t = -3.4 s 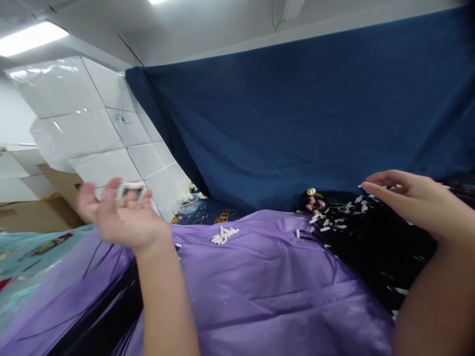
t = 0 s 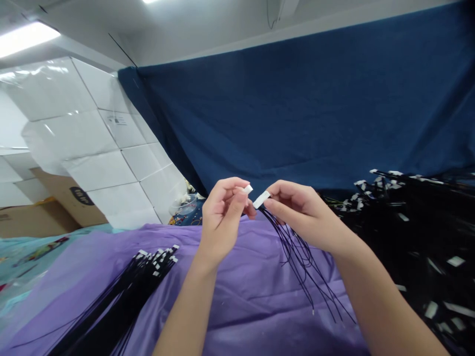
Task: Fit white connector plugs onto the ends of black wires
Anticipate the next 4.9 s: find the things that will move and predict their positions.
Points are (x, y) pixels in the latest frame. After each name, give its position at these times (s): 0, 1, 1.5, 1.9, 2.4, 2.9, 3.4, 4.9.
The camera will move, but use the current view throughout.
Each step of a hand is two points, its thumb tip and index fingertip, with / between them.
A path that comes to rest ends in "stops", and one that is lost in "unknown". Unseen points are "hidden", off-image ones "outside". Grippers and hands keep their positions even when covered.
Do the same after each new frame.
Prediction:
black wire bundle with white connector: (294, 247) (292, 249) (288, 254) (288, 263) (264, 261) (258, 270) (236, 275) (202, 245)
small white connector plug: (248, 190) (247, 202) (257, 200) (254, 201) (265, 192) (260, 200) (248, 205) (200, 178)
left hand: (244, 193)/(248, 186) (256, 203)/(256, 206) (255, 199)/(256, 206) (261, 207)/(257, 201) (254, 207)/(252, 212) (245, 216)/(247, 220) (252, 197)/(249, 215) (200, 179)/(207, 190)
right hand: (265, 200)/(266, 210) (257, 209)/(271, 222) (256, 209)/(254, 200) (259, 208)/(258, 202) (269, 194)/(273, 196) (263, 197)/(267, 205) (253, 204)/(256, 212) (254, 219)/(262, 222)

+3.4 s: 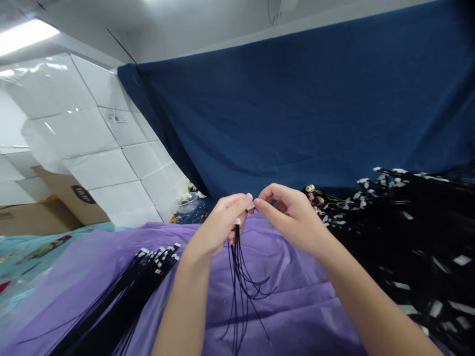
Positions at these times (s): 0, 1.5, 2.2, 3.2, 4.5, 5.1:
black wire bundle with white connector: (239, 274) (204, 244) (265, 261) (278, 327) (287, 341) (292, 346)
small white connector plug: (251, 203) (201, 175) (229, 179) (248, 188) (275, 242) (274, 242)
left hand: (255, 194)/(252, 213) (202, 177)/(208, 188) (230, 178)/(236, 193) (247, 187)/(259, 202) (276, 241)/(281, 245) (276, 240)/(282, 246)
right hand: (256, 202)/(259, 210) (257, 217)/(264, 220) (248, 229)/(250, 235) (258, 269)/(271, 280) (276, 274)/(277, 280) (304, 239)/(294, 236)

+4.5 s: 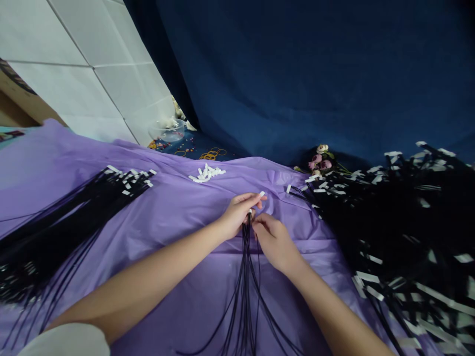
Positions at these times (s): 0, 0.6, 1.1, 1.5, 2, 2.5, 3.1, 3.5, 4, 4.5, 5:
small white connector plug: (261, 195) (259, 194) (262, 203) (265, 207) (265, 208) (257, 202) stops
left hand: (263, 193)/(267, 199) (263, 192)/(266, 200) (265, 200)/(269, 208) (268, 205)/(263, 218) (269, 208)/(271, 210) (262, 201)/(262, 200) (262, 201)/(262, 199) (262, 201)/(263, 199) (258, 202)/(261, 201) (260, 204)/(263, 203) (260, 202)/(265, 203)
right hand: (253, 225)/(252, 231) (297, 199)/(287, 193) (316, 187)/(312, 188) (267, 212)/(267, 204) (278, 199)/(270, 208) (278, 201)/(273, 217) (279, 201)/(272, 220) (278, 204)/(273, 220) (272, 217)/(287, 232) (273, 217)/(288, 232) (270, 221)/(282, 234)

